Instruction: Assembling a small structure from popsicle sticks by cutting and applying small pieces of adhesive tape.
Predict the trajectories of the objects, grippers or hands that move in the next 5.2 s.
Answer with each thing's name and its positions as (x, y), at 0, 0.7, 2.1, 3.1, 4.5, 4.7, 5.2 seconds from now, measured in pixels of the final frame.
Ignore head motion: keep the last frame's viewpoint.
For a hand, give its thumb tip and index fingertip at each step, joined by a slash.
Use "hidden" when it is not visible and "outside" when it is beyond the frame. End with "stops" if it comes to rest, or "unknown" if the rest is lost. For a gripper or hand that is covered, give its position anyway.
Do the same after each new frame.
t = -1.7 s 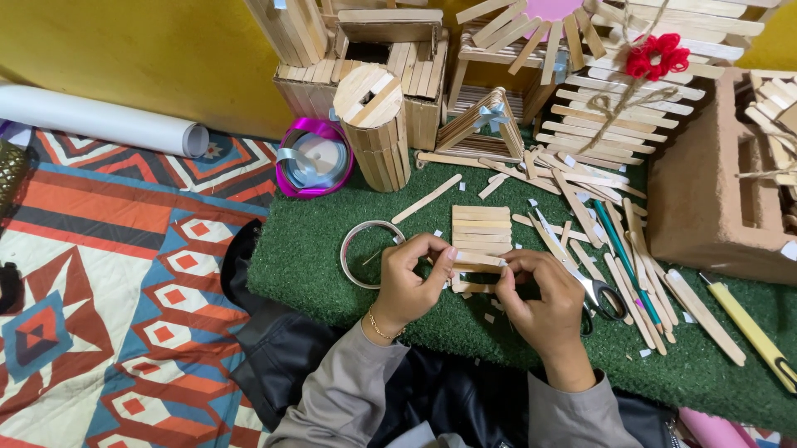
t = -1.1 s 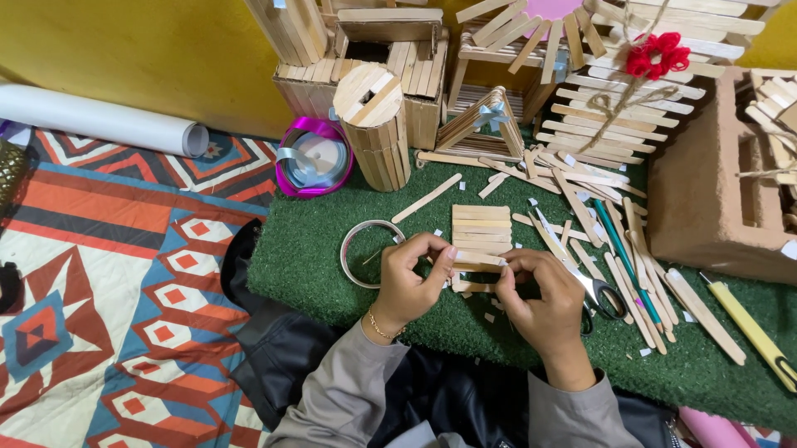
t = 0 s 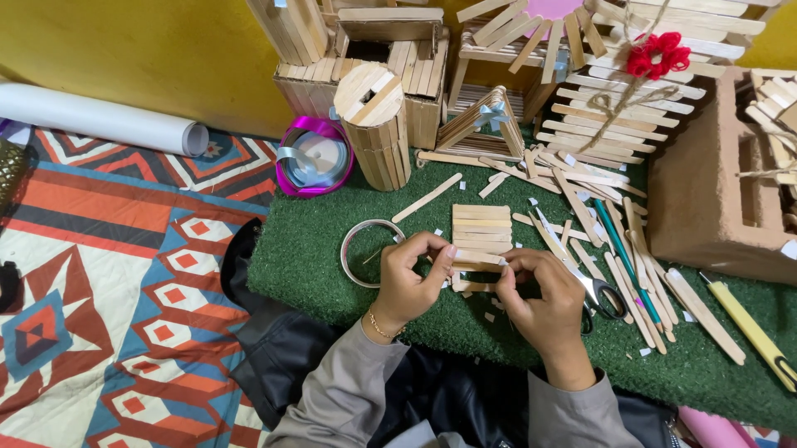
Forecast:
thin popsicle stick piece: (478, 259) (478, 258) (482, 262) (474, 268) (471, 280) stops
left hand: (454, 246)/(455, 261) (453, 244)/(455, 262) (451, 244)/(455, 261) (463, 248)/(465, 263) (481, 279)/(483, 279) stops
right hand: (510, 263)/(511, 273) (510, 262)/(511, 274) (536, 254)/(536, 264) (488, 287)/(490, 278) (497, 279)/(502, 265) (495, 280)/(499, 267) (494, 282)/(496, 272)

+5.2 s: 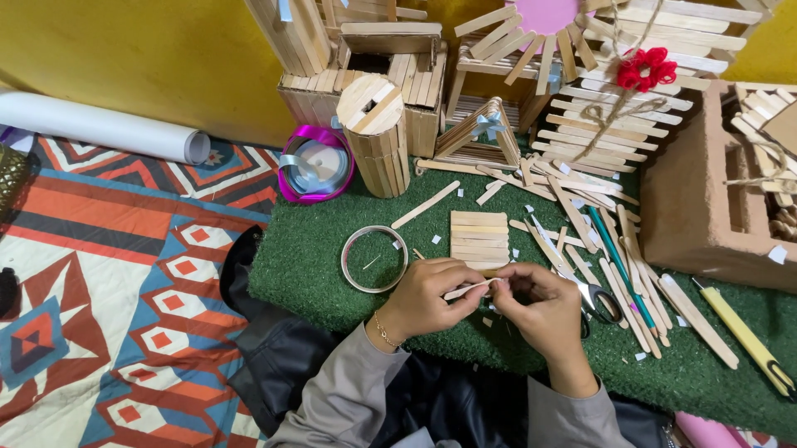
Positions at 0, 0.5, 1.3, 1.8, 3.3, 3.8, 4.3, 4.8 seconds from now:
thin popsicle stick piece: (471, 287) (470, 291) (474, 284) (473, 287) (473, 279) (465, 256) (477, 297) (477, 278)
left hand: (482, 284)/(484, 284) (482, 286)/(484, 287) (478, 281)/(482, 283) (484, 284)/(484, 285) (478, 273)/(480, 277) (460, 253)/(467, 252) (478, 292)/(483, 294) (452, 259)/(460, 252)
right hand: (493, 286)/(495, 275) (496, 285)/(496, 280) (500, 286)/(501, 271) (495, 282)/(499, 273) (506, 271)/(508, 277) (559, 261)/(540, 246) (485, 303)/(484, 286) (491, 281)/(487, 273)

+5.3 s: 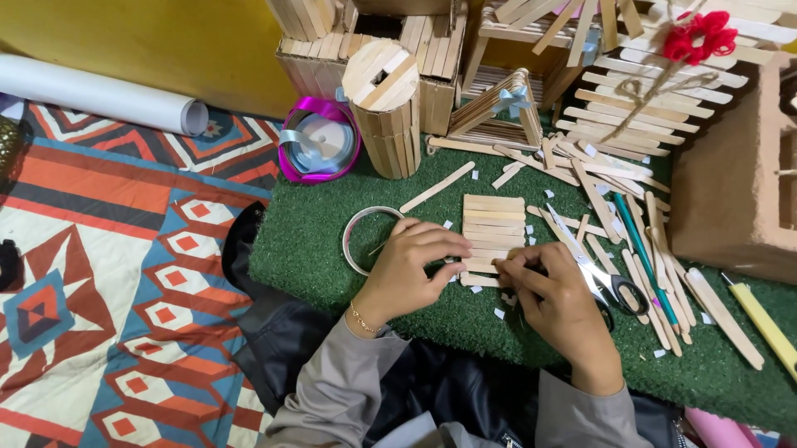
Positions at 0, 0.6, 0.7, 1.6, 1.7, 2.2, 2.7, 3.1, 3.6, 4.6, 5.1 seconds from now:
left hand: (465, 265)/(470, 258) (463, 269)/(465, 268) (463, 267)/(464, 267) (462, 268)/(466, 267) (464, 268)/(465, 268) (466, 265)/(466, 265) (465, 265)/(471, 221) (467, 265)/(472, 221) (466, 276)/(477, 261) (450, 256)/(460, 261) (466, 269)/(467, 267)
right hand: (515, 273)/(498, 262) (505, 278)/(494, 265) (505, 279)/(493, 264) (513, 271)/(512, 260) (514, 267)/(511, 260) (515, 269)/(513, 262) (532, 260)/(509, 244) (532, 257)/(510, 245) (527, 266)/(508, 249) (523, 274)/(519, 260) (513, 276)/(517, 266)

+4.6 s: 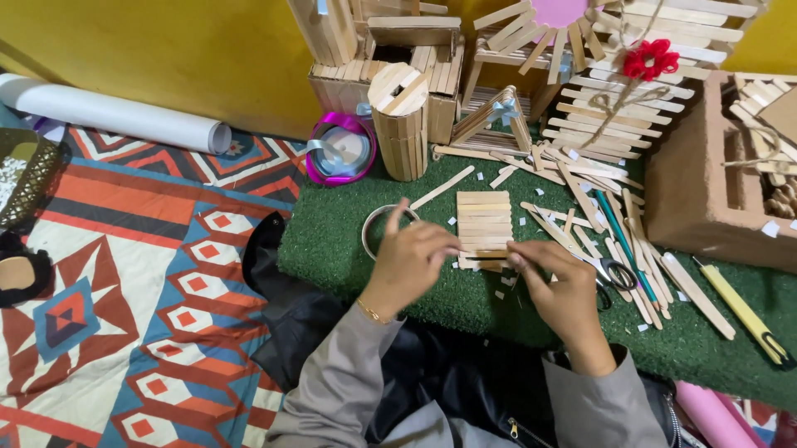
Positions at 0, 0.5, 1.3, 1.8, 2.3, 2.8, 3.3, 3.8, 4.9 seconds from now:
thin popsicle stick piece: (486, 254) (481, 255) (481, 248) (481, 250) (481, 252) (495, 265) (486, 261) (484, 266) (488, 235)
left hand: (448, 245)/(457, 250) (462, 256)/(463, 256) (446, 258)/(458, 261) (447, 262)/(458, 263) (447, 261)/(457, 262) (465, 268)/(465, 250) (453, 254)/(459, 251) (456, 264)/(460, 261) (408, 268)/(407, 255)
right hand: (512, 259)/(508, 247) (504, 264)/(507, 255) (507, 263)/(507, 253) (511, 261)/(511, 252) (507, 272)/(504, 259) (524, 274)/(533, 270) (508, 283)/(521, 276) (508, 282)/(523, 267) (539, 252)/(534, 238)

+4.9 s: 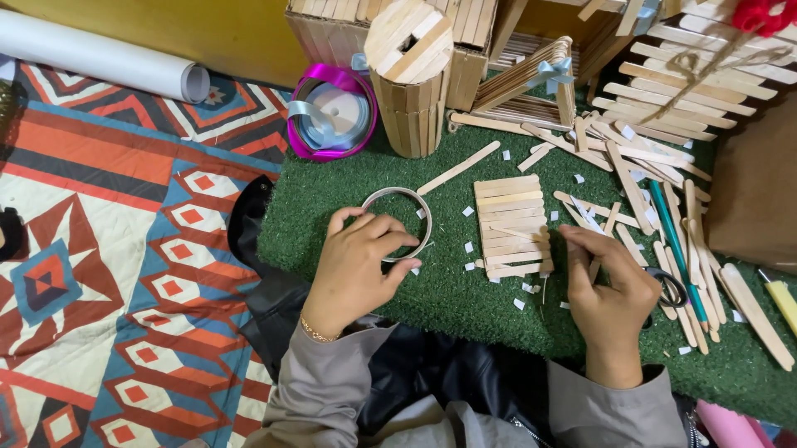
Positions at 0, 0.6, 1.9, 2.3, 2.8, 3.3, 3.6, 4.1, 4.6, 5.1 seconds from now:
white tape roll: (397, 224) (417, 247) (445, 228) (435, 239) (436, 244) (433, 247) stops
black-handled scissors: (621, 259) (620, 264) (516, 272) (493, 283) (490, 284) (487, 288) (484, 286) stops
left hand: (415, 262)/(414, 246) (432, 277)/(426, 277) (464, 232)/(464, 223) (455, 235)/(454, 230) (458, 240)/(457, 233) (457, 240)/(458, 238) (456, 241)/(457, 239) (454, 243)/(459, 239) stops
right hand: (576, 246)/(572, 231) (621, 306)/(634, 274) (512, 328)/(511, 271) (487, 331)/(490, 276) (486, 333)/(486, 280) stops

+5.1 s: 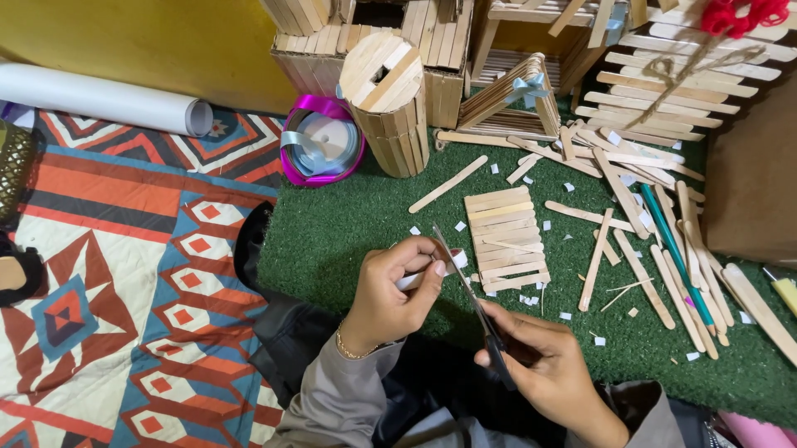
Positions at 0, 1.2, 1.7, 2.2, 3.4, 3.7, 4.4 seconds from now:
white tape roll: (425, 274) (376, 238) (403, 231) (387, 232) (412, 246) (397, 237) (413, 239)
black-handled scissors: (477, 307) (490, 276) (485, 283) (606, 262) (610, 266) stops
left hand: (441, 270)/(445, 264) (436, 245)/(386, 232) (438, 244)/(434, 234) (435, 253)/(385, 200) (455, 260)/(412, 210) (443, 252)/(392, 202) (461, 264)/(414, 205)
right hand: (481, 359)/(478, 303) (512, 320)/(514, 274) (512, 323)/(506, 279) (608, 321)/(642, 266) (532, 304)/(529, 297) (536, 259)/(535, 239) (509, 277)/(530, 271)

